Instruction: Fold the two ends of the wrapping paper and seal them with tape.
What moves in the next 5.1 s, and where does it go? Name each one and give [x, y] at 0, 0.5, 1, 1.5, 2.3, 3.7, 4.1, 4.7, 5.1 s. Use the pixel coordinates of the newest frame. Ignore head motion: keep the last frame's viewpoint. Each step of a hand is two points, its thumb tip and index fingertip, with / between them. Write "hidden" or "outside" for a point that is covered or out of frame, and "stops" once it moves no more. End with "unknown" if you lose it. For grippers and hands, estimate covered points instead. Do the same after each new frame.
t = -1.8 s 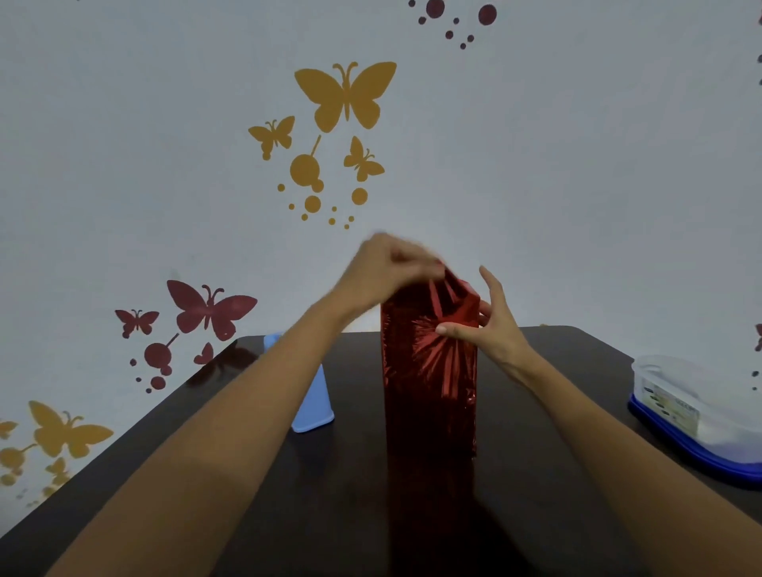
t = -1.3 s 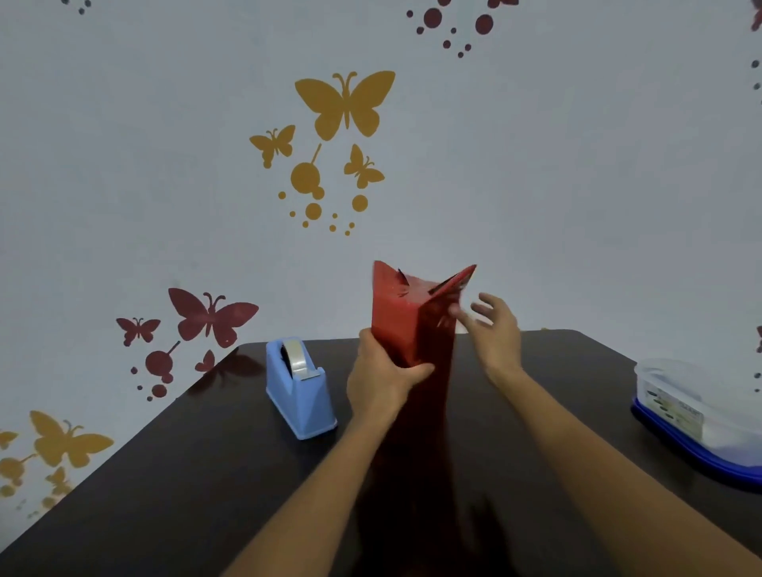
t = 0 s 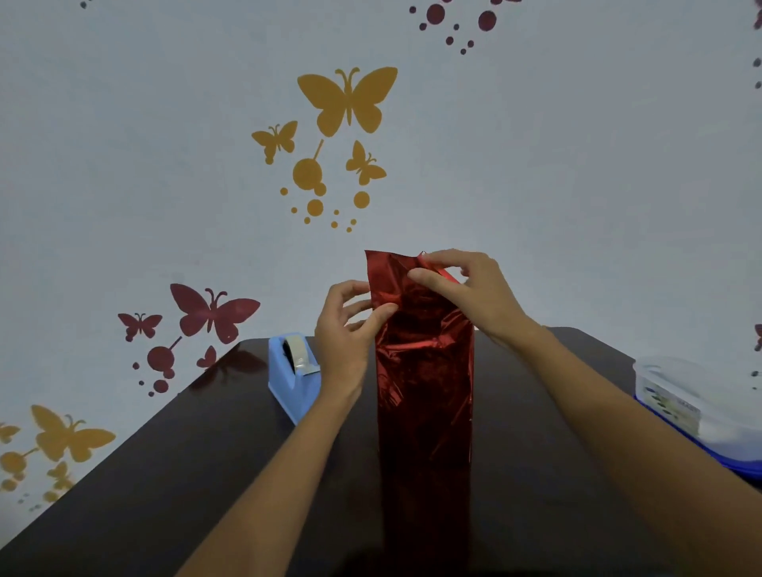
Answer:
left hand: [395, 302]/[371, 287] [399, 295]/[391, 277] [394, 294]/[393, 283] [384, 287]/[387, 276] [401, 292]/[399, 286] [396, 296]/[392, 290] [387, 289]/[389, 276] [412, 246]/[413, 240] [427, 244]/[421, 244]
right hand: [410, 270]/[413, 270] [399, 253]/[413, 273] [402, 191]/[413, 219] [395, 230]/[403, 241] [407, 261]/[426, 277] [410, 249]/[414, 257] [401, 260]/[401, 267] [402, 257]/[409, 255] [399, 261]/[417, 243]

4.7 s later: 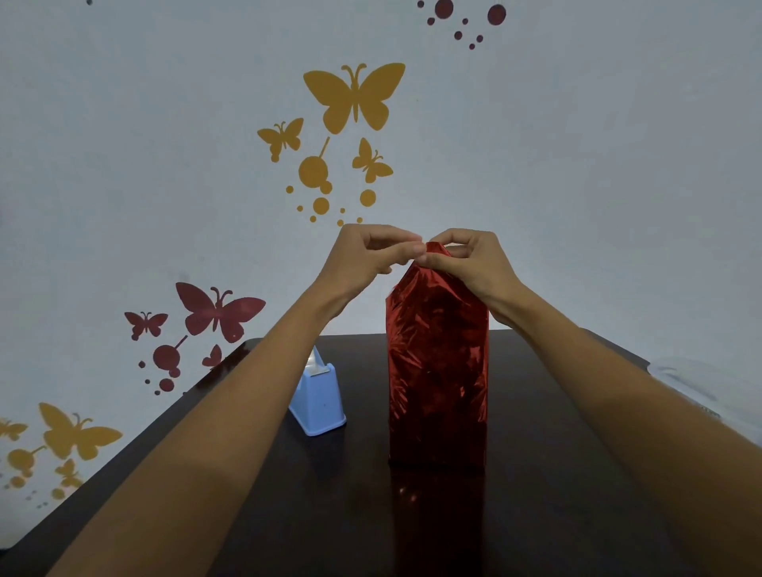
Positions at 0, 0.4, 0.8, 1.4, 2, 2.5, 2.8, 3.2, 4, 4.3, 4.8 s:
blue tape dispenser: [314, 391] [314, 391] [314, 391] hidden hidden hidden hidden [315, 369] [309, 381] [286, 399] [269, 399]
left hand: [423, 246]/[424, 239] [438, 244]/[432, 243] [434, 243]/[436, 247] [426, 271]/[424, 277] [430, 281]/[431, 284] [434, 290]/[412, 293] [429, 288]/[416, 284] [368, 351]/[285, 331] [330, 392]/[269, 371] [293, 413]/[255, 388] [352, 296]/[353, 301]
right hand: [412, 257]/[420, 255] [409, 261]/[428, 243] [422, 265]/[437, 224] [440, 341]/[473, 264] [438, 340]/[474, 265] [453, 255]/[441, 296] [415, 291]/[437, 302] [419, 297]/[437, 300] [419, 297]/[434, 300] [419, 298]/[433, 300] [450, 239]/[432, 270]

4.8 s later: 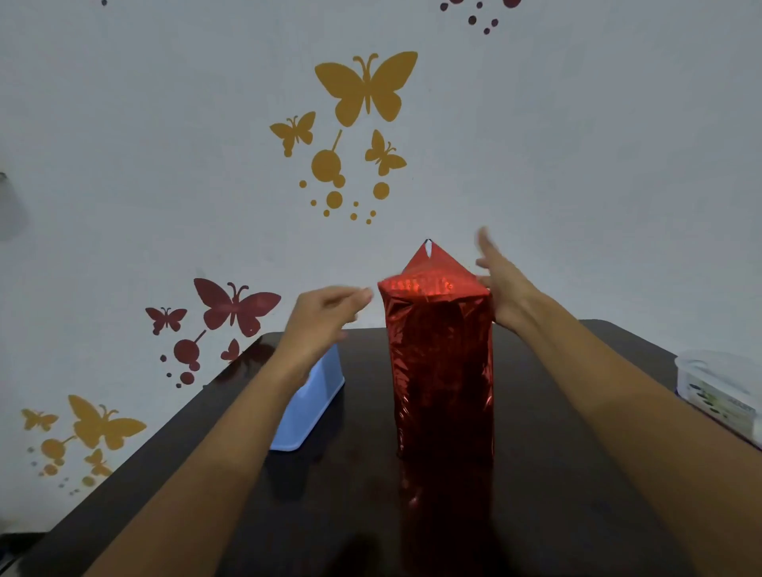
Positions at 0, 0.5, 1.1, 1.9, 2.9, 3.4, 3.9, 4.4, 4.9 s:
left hand: [370, 289]/[371, 294] [400, 294]/[396, 285] [416, 283]/[410, 265] [409, 283]/[411, 272] [416, 289]/[419, 288] [417, 263]/[413, 253] [451, 243]/[445, 239] [444, 240]/[444, 243] [446, 238]/[449, 241]
right hand: [468, 229]/[449, 262] [438, 274]/[441, 272] [421, 251]/[426, 254] [419, 268]/[437, 268] [426, 282]/[418, 267] [434, 264]/[429, 265] [429, 266]/[435, 241] [431, 264]/[431, 229] [428, 260]/[426, 265]

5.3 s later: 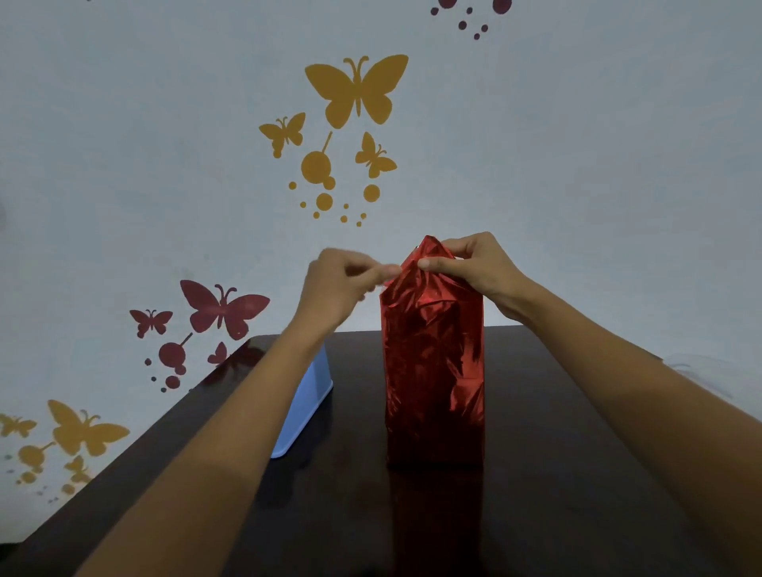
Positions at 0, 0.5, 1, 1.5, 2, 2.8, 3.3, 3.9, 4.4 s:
left hand: [400, 265]/[393, 275] [408, 272]/[408, 272] [417, 274]/[417, 282] [412, 276]/[419, 293] [409, 274]/[424, 275] [404, 279]/[375, 273] [402, 281]/[377, 267] [270, 370]/[255, 398] [277, 376]/[272, 382]
right hand: [417, 264]/[416, 266] [418, 256]/[417, 266] [413, 260]/[413, 271] [415, 258]/[424, 280] [413, 266]/[420, 279] [412, 269]/[410, 267] [410, 286]/[432, 293] [412, 296]/[424, 301] [413, 293]/[423, 296]

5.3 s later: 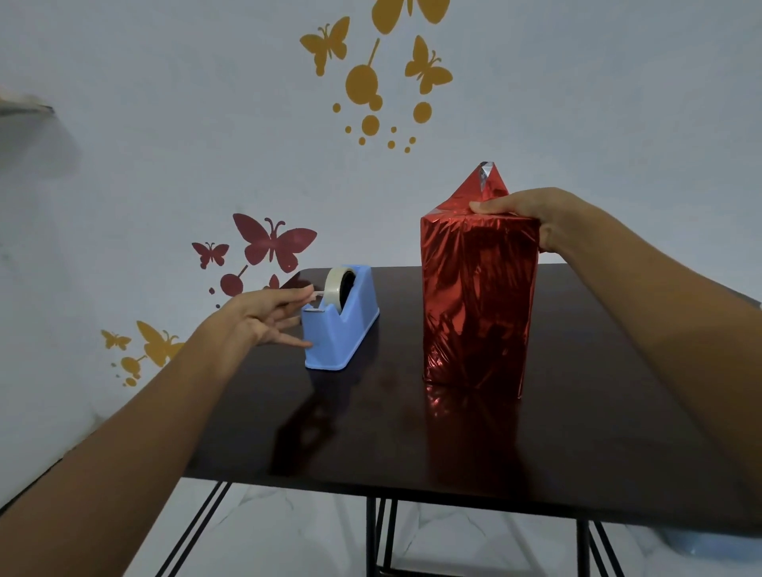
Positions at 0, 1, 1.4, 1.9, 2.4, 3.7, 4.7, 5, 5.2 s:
blue tape dispenser: [341, 318] [340, 328] [341, 329] [337, 299] [337, 299] [337, 299] [328, 325] stops
piece of clear tape: hidden [316, 314] [317, 328] [323, 356] [471, 197] [459, 216] [452, 210] stops
left hand: [318, 297]/[316, 299] [319, 319]/[328, 317] [316, 320]/[321, 328] [326, 334]/[327, 347] [482, 185]/[476, 191] [453, 210]/[413, 209] [325, 304]/[320, 318] [326, 300]/[319, 305] [320, 302]/[316, 307]
right hand: [464, 214]/[477, 219] [462, 211]/[475, 208] [460, 208]/[476, 207] [461, 214]/[469, 213] [459, 209]/[478, 216] [456, 215]/[477, 214] [326, 335]/[335, 317] [311, 337]/[324, 317] [314, 334]/[327, 312]

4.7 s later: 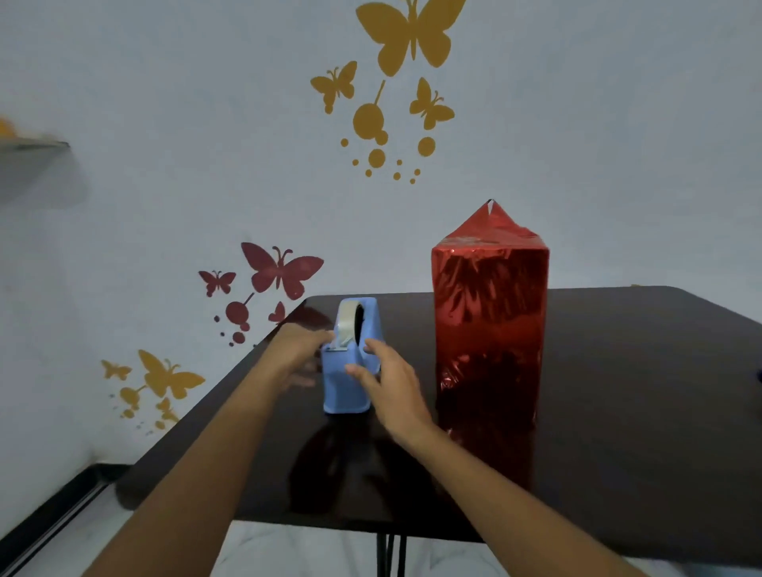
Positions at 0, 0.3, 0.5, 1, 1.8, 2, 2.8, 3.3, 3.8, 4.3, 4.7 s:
box wrapped in red foil paper: [489, 328] [489, 328] [489, 328] [489, 328] [488, 326] [488, 326] [488, 328] [484, 324] [487, 328] [490, 318] [512, 330]
blue tape dispenser: [350, 355] [341, 352] [344, 353] [343, 354] [376, 361] stops
piece of clear tape: hidden hidden [332, 335] [318, 404] [511, 228] [516, 231] [519, 240] [511, 244] hidden hidden hidden
left hand: [340, 332]/[335, 347] [342, 329]/[334, 333] [336, 331]/[330, 336] [325, 381]/[321, 387] [519, 219]/[515, 222] [518, 222]/[516, 229] [519, 242]/[515, 222] [518, 228]/[448, 180] [460, 330]/[437, 269] [553, 329]/[490, 277] [536, 237]/[526, 186]
right hand: [343, 364]/[351, 345] [326, 366]/[338, 345] [329, 363]/[340, 341] [333, 371]/[343, 343] [484, 276]/[553, 213] [486, 277]/[553, 211] [488, 277]/[551, 198] [488, 282]/[547, 200] [501, 281]/[556, 213] [498, 251]/[552, 233] [527, 296]/[528, 252]

